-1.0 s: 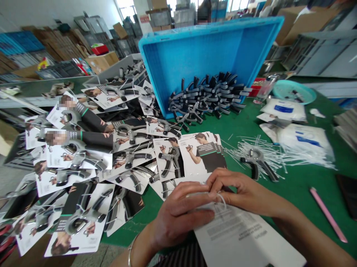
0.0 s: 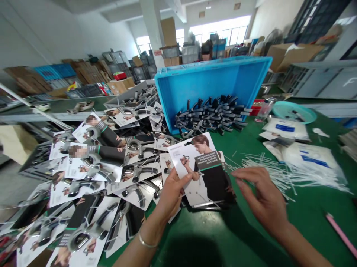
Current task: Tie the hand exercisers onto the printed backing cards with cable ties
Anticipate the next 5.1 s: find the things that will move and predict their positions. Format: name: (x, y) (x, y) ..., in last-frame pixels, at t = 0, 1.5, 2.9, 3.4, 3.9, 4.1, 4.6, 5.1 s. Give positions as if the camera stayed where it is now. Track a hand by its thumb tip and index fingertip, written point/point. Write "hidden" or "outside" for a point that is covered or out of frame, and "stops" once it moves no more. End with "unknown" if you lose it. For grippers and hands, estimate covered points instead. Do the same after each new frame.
printed backing card: (200, 171) (208, 176) (209, 180) stops
grey and black hand exerciser: hidden (263, 179) (207, 172) (212, 176) stops
left hand: (191, 172)/(187, 160) (189, 164)/(186, 153) (200, 160)/(209, 160) (208, 166)/(211, 164) (209, 168)/(213, 164) (210, 168)/(213, 168) stops
right hand: (236, 180)/(232, 172) (268, 185)/(267, 179) (216, 186)/(213, 185) (213, 170)/(213, 172) (214, 176)/(214, 180) (213, 176)/(213, 180) (212, 177)/(212, 181) (211, 173)/(211, 176)

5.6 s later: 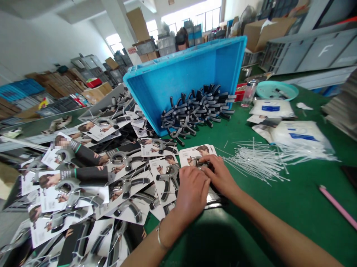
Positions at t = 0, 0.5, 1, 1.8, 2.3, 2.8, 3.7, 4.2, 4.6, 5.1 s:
printed backing card: (203, 178) (203, 178) (203, 178) (203, 178) (203, 178) (203, 178) (203, 178) (198, 174) (143, 142) (143, 161)
grey and black hand exerciser: (205, 168) (200, 173) (199, 173) (203, 175) (203, 176) (203, 175) (202, 176) (197, 172) (141, 144) (145, 159)
white cable tie: hidden hidden (191, 195) (201, 194) (201, 195) (200, 193) (196, 195) hidden hidden hidden
left hand: (209, 181)/(210, 183) (195, 198)/(192, 190) (183, 197)/(188, 194) (199, 196)/(201, 194) (199, 197)/(200, 194) (197, 196)/(199, 194) (194, 196)/(195, 202) (200, 198)/(197, 182) (138, 163)/(132, 154) (189, 175)/(185, 167)
right hand: (204, 167)/(200, 163) (205, 198)/(202, 196) (197, 195)/(194, 196) (206, 196)/(208, 198) (202, 196)/(205, 198) (204, 195)/(207, 198) (200, 196)/(200, 197) (202, 194)/(203, 197) (254, 177)/(251, 176) (233, 165)/(236, 166)

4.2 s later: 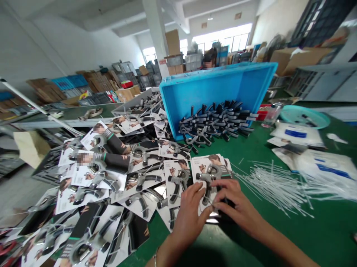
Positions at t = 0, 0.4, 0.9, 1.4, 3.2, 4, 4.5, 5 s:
printed backing card: (212, 184) (166, 142) (162, 159) stops
grey and black hand exerciser: (209, 182) (163, 143) (164, 157) stops
printed backing card: hidden (214, 188) (213, 186) (203, 189) (199, 201) (199, 208) (199, 196) (197, 198)
white cable tie: hidden hidden (241, 179) (248, 182) (203, 185) (198, 191) stops
left hand: (211, 208)/(210, 192) (160, 160)/(157, 151) (203, 183)/(198, 175) (195, 186)/(191, 179) (191, 199)/(190, 187) (189, 230)/(198, 223) (196, 199)/(196, 196) (193, 202)/(198, 201)
right hand: (216, 204)/(216, 207) (272, 202)/(268, 200) (248, 184)/(251, 186) (250, 182)/(249, 182) (197, 193)/(196, 194) (199, 193)/(197, 194) (202, 190)/(199, 191) (201, 191)/(199, 192)

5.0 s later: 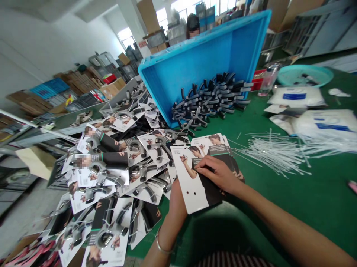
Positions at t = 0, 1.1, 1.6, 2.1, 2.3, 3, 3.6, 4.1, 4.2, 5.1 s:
printed backing card: (197, 177) (199, 178) (197, 173) (191, 172) (192, 171) (211, 178) (226, 191) (216, 197) (213, 192) (208, 186)
white cable tie: hidden hidden hidden hidden hidden (246, 154) (262, 148) (220, 172) (217, 172) (211, 161)
right hand: (199, 169)/(197, 171) (202, 165)/(200, 166) (202, 164)/(199, 165) (195, 176)/(189, 174) (193, 172)/(191, 173) (250, 160)/(250, 160) (256, 150)/(258, 151) (209, 172)/(207, 172) (206, 170)/(203, 169) (199, 163)/(196, 162)

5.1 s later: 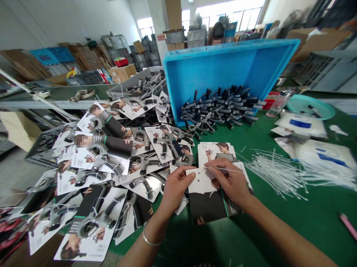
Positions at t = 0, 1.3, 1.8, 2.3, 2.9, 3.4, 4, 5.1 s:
printed backing card: (218, 194) (219, 200) (221, 199) (220, 203) (219, 205) (220, 203) (225, 202) (224, 203)
white cable tie: (224, 169) (221, 168) (214, 171) hidden hidden hidden hidden (213, 204)
left hand: (196, 174)/(196, 169) (199, 178)/(198, 174) (187, 195)/(193, 192) (200, 190)/(205, 183) (201, 191)/(204, 186) (201, 191)/(201, 184) (201, 190)/(206, 187) (205, 181)/(200, 178)
right hand: (210, 169)/(208, 167) (207, 172)/(206, 173) (206, 173)/(206, 174) (205, 176)/(201, 177) (207, 177)/(202, 178) (202, 185)/(204, 182) (208, 179)/(208, 179) (210, 188)/(211, 190)

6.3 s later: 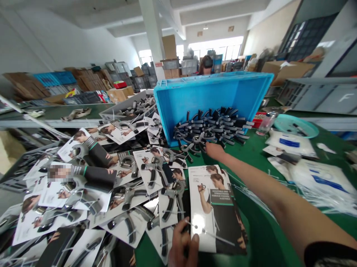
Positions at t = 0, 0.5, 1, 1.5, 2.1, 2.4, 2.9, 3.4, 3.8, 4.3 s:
printed backing card: (215, 214) (216, 237) (213, 228) stops
grey and black hand exerciser: (199, 145) (208, 199) (216, 213) (207, 209) (208, 212) (208, 214) (208, 214) (206, 204) (203, 207) (200, 211)
left hand: (197, 234)/(188, 221) (201, 212)/(196, 188) (208, 215)/(210, 206) (201, 196)/(205, 193) (211, 202)/(215, 202) (211, 203)/(214, 203) (212, 210)/(215, 209) (218, 233)/(221, 237) (217, 247)/(219, 242) (198, 245)/(197, 232)
right hand: (203, 149)/(205, 147) (243, 206)/(237, 224) (244, 224)/(250, 234) (221, 230)/(216, 226) (214, 212)/(213, 217) (214, 213)/(212, 217) (214, 210)/(212, 215) (214, 205)/(211, 202) (212, 205)/(209, 205) (207, 247)/(205, 242)

